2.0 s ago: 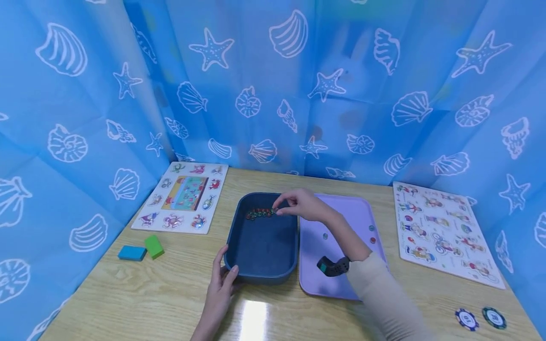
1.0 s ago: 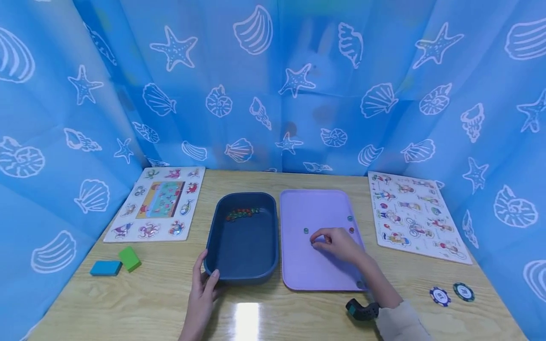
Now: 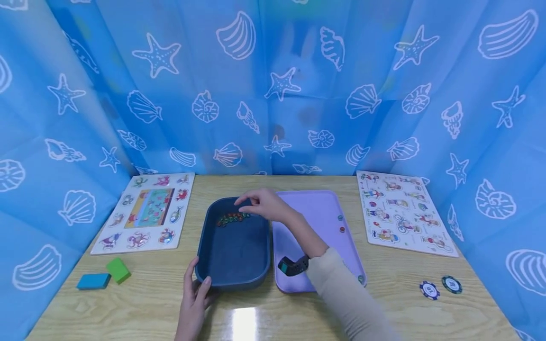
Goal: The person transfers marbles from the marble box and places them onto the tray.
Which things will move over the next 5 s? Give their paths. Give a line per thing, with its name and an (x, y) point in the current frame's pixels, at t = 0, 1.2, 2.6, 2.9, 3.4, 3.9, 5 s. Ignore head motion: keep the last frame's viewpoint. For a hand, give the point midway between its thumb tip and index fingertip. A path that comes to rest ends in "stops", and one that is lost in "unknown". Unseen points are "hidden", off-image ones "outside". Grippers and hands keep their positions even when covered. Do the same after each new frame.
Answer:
dark multicolored glass marble: hidden (220, 224) (276, 224) (295, 235) (305, 249) (304, 251) hidden
right hand: (244, 205) (229, 221) (279, 222) (297, 232) (306, 245) (305, 246) (233, 211)

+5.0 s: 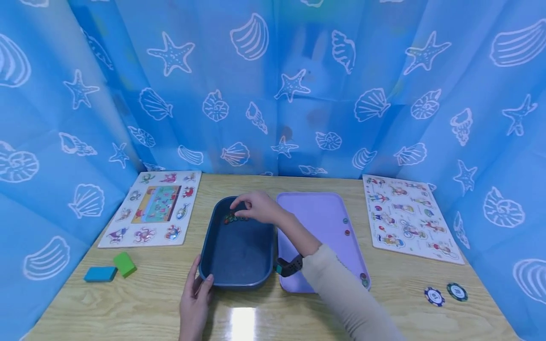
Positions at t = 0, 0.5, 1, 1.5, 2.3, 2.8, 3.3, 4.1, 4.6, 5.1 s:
red glass marble: hidden hidden (223, 219) (232, 214) (324, 235) (324, 241) (330, 245) (348, 258) stops
right hand: (240, 210) (229, 219) (230, 220) (238, 216) (320, 233) (320, 239) (292, 222) (236, 215) (235, 219) (235, 222)

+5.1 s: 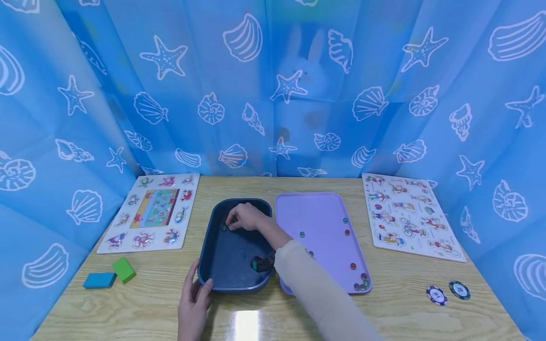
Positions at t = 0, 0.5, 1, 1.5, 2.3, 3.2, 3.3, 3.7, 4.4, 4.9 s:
green glass marble: (229, 226) (248, 217) (307, 229) (318, 241) hidden (316, 241) stops
green glass marble: hidden hidden hidden hidden hidden hidden hidden (226, 228) (238, 219) (298, 225)
right hand: (233, 224) (253, 215) (309, 227) (318, 239) (269, 212) (230, 222) (230, 222) (231, 226) (245, 216) (301, 224)

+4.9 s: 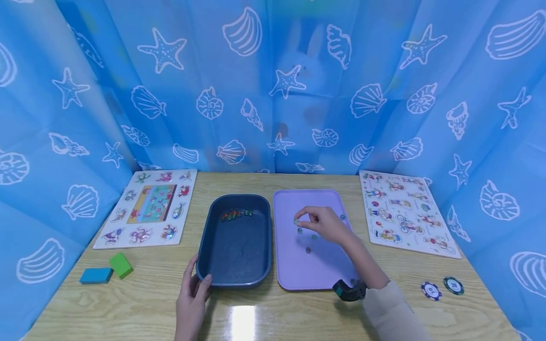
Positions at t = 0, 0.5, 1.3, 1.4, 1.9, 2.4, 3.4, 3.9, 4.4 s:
green glass marble: (296, 221) (307, 236) (311, 245) (311, 245) (311, 245) (311, 245) hidden hidden hidden
green glass marble: hidden hidden hidden hidden hidden (226, 218) (241, 205) (296, 225) (303, 238)
right hand: (299, 220) (310, 236) (273, 213) (261, 210) (233, 210) (232, 215) (245, 205) (297, 221) (305, 237)

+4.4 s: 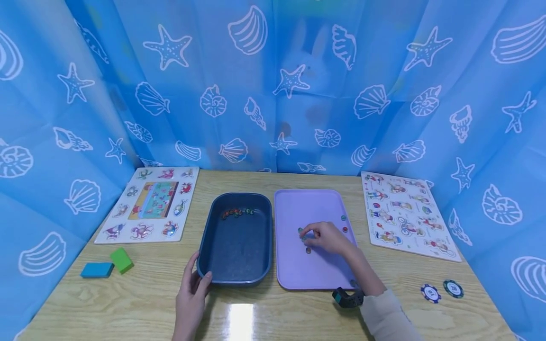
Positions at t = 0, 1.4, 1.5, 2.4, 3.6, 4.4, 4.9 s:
green glass marble: hidden hidden hidden (241, 208) (308, 230) (315, 236) (315, 236)
right hand: (306, 236) (238, 211) (239, 213) (248, 207) (310, 229) (276, 214) (229, 213)

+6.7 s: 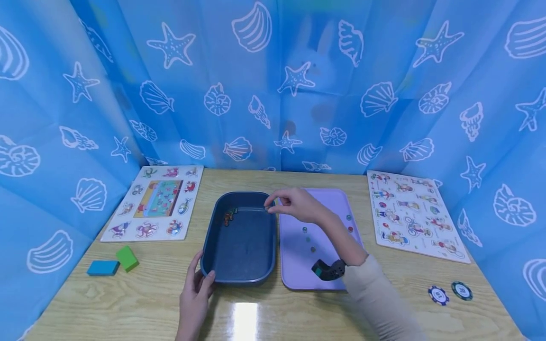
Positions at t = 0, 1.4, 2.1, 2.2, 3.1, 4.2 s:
red glass marble: (267, 208) (320, 237) (320, 237) (320, 237) (320, 237) hidden
dark glass marble: hidden hidden hidden hidden (226, 221) (312, 230)
right hand: (271, 207) (287, 212) (231, 218) (231, 220) (233, 219) (314, 226)

